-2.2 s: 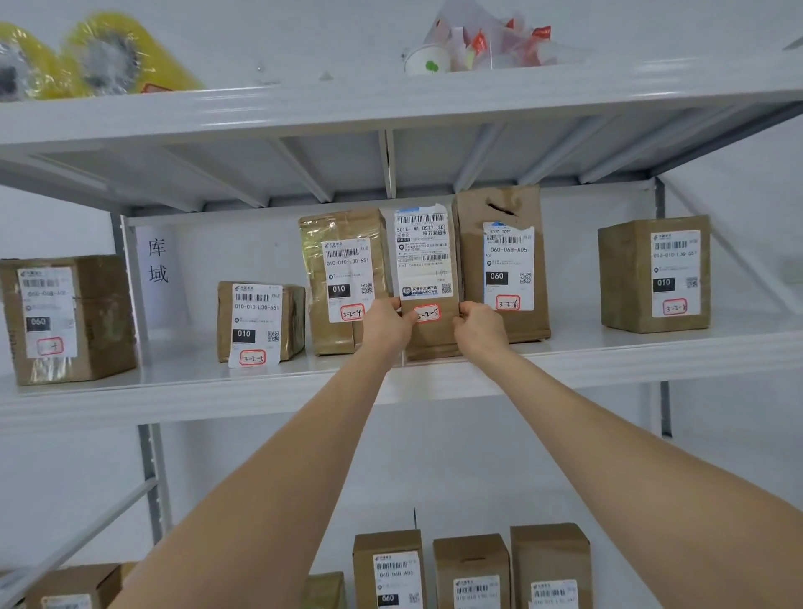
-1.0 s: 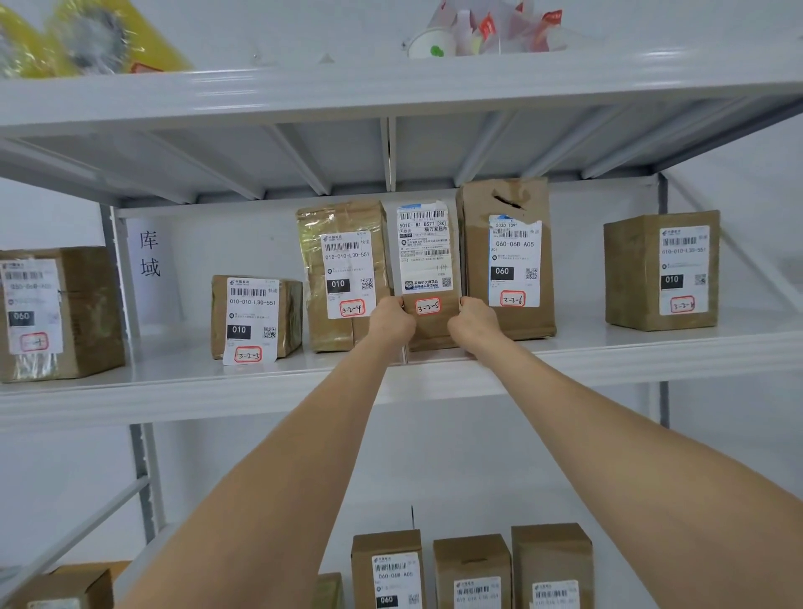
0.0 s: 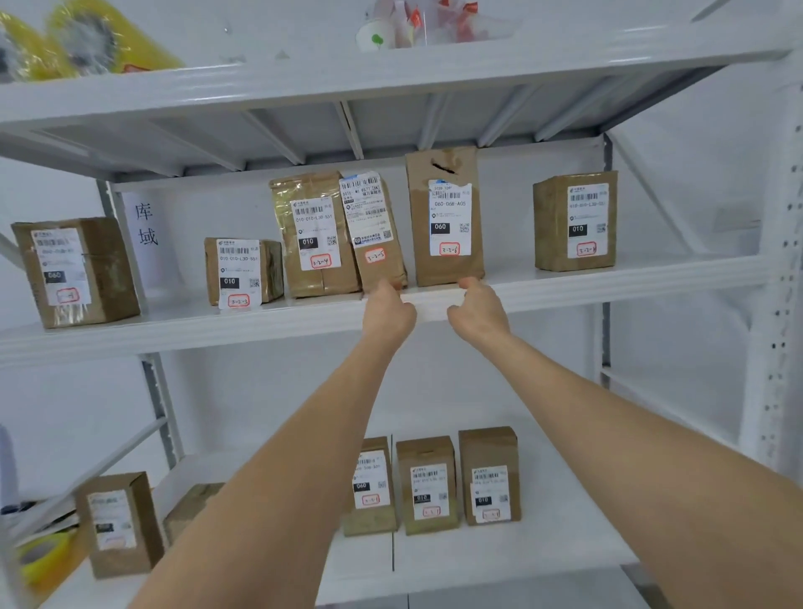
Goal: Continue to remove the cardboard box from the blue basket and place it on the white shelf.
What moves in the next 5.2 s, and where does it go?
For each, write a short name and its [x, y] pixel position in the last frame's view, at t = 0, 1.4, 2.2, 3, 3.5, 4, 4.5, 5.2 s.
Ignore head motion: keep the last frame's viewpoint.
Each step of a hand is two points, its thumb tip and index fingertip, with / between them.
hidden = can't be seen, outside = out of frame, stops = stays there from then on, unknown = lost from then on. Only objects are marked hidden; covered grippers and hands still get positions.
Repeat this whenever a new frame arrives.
flat cardboard box with 010 label: hidden hidden outside outside outside [633, 585] [449, 487] [292, 339]
left hand: [399, 307]/[396, 287] outside outside outside outside [618, 587]/[585, 564] [417, 475]/[409, 463] [253, 329]/[269, 323]
right hand: [458, 308]/[463, 279] outside outside outside outside [655, 590]/[640, 579] [463, 495]/[471, 488] [301, 341]/[324, 338]

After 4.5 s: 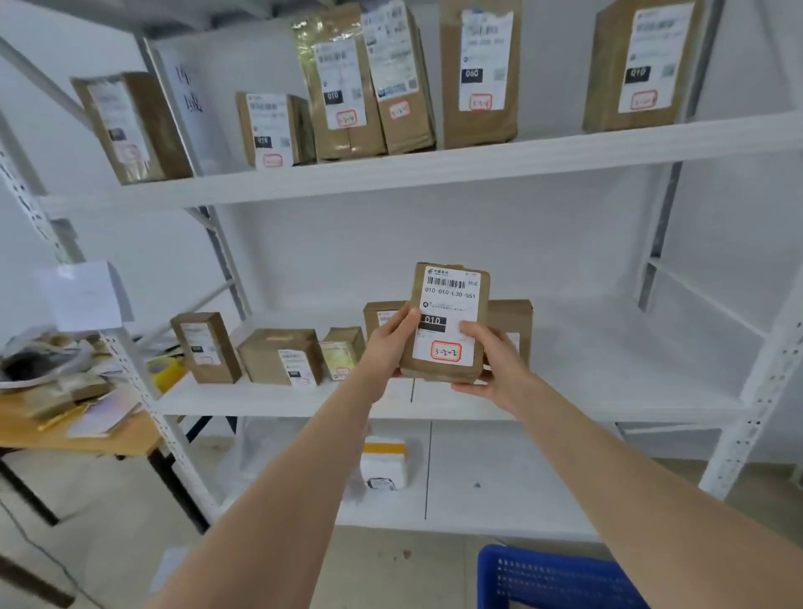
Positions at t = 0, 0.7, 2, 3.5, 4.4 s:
flat cardboard box with 010 label: [447, 323] [317, 191] [147, 102] [148, 116] [178, 136]
left hand: [418, 308]/[416, 303] [281, 177]/[296, 175] [110, 99]/[127, 88] [115, 121]/[126, 105] [148, 146]/[162, 143]
right hand: [457, 328]/[468, 328] [324, 192]/[348, 194] [155, 107]/[168, 98] [162, 118]/[166, 100] [204, 140]/[202, 143]

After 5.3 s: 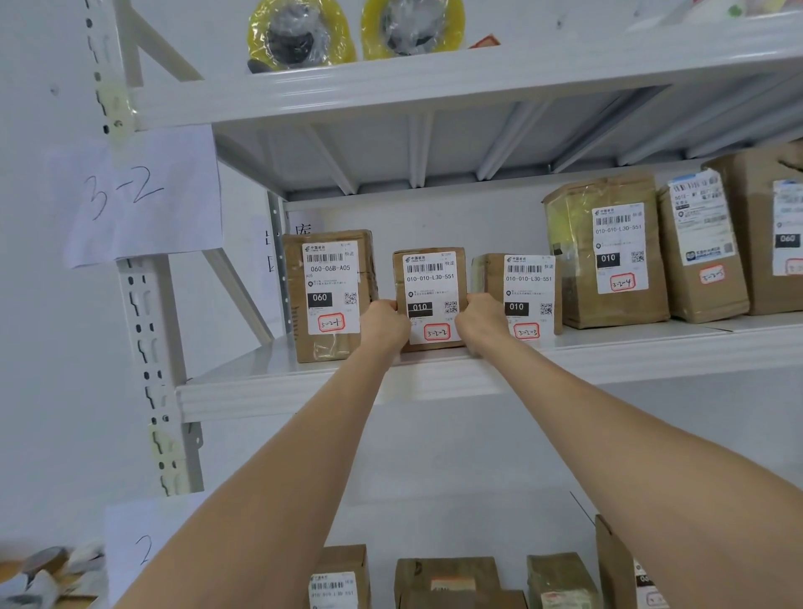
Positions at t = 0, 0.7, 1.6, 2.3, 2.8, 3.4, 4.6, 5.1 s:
left hand: [398, 314]/[408, 314] [395, 326]/[415, 323] [593, 512]/[595, 491] outside outside outside outside outside
right hand: [468, 318]/[459, 313] [462, 318]/[457, 320] [663, 516]/[653, 475] outside outside outside outside outside

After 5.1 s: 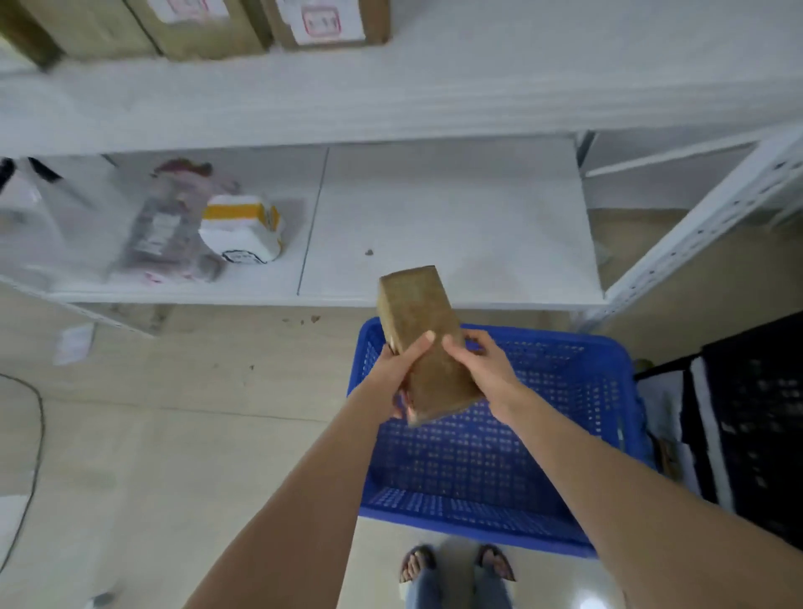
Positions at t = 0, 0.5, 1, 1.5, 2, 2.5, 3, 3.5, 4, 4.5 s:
long taped cardboard box with 060 label: [427, 343] [397, 169] [255, 84] [150, 88] [117, 54] outside [136, 8] [133, 22] outside outside
left hand: [438, 333]/[420, 343] [315, 124]/[373, 178] [157, 44]/outside [31, 154]/outside outside outside outside outside outside unknown
right hand: [443, 337]/[450, 339] [398, 126]/[413, 137] outside/[317, 63] outside/[228, 78] [149, 53]/[149, 58] unknown

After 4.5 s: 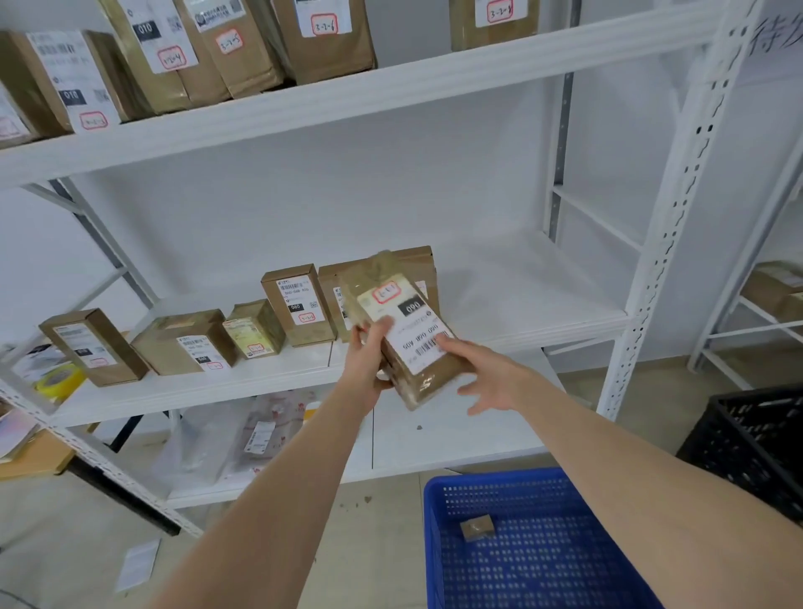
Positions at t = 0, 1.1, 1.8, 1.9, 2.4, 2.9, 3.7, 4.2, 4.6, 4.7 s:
long taped cardboard box with 060 label: [404, 329] [392, 322] [397, 218] [401, 201] [426, 12] outside outside outside outside outside
left hand: [392, 323]/[383, 323] [390, 294]/[384, 306] [378, 180]/[383, 192] [380, 157]/[382, 173] [414, 1]/outside outside outside [394, 6]/[404, 2] [393, 13]/[402, 8] [393, 13]/[401, 12]
right hand: [434, 343]/[446, 345] [413, 292]/[403, 309] [425, 174]/[417, 198] [432, 155]/[423, 182] outside outside outside outside/[447, 9] outside/[446, 16] outside/[446, 15]

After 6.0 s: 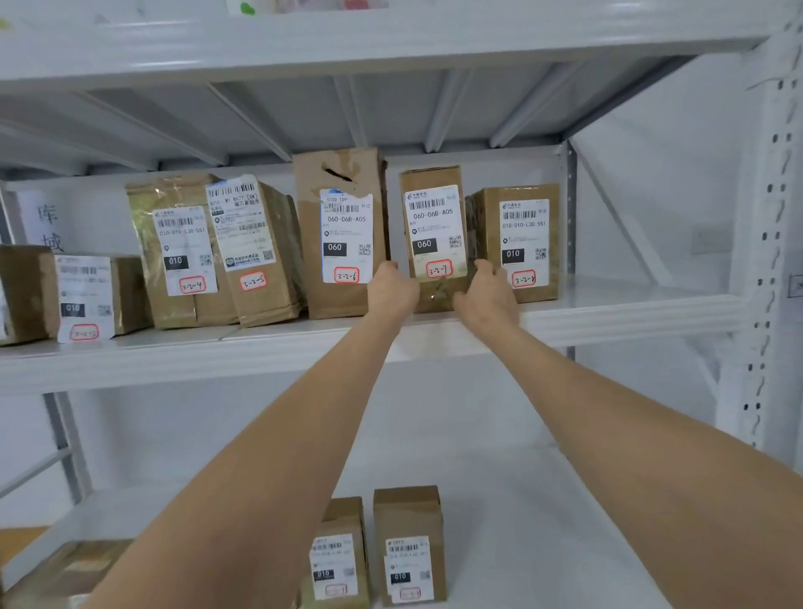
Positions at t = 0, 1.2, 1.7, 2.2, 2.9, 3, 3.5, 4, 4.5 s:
left hand: [403, 283]/[396, 266] outside outside outside outside outside outside outside outside
right hand: [463, 293]/[479, 264] outside outside outside outside outside outside outside outside

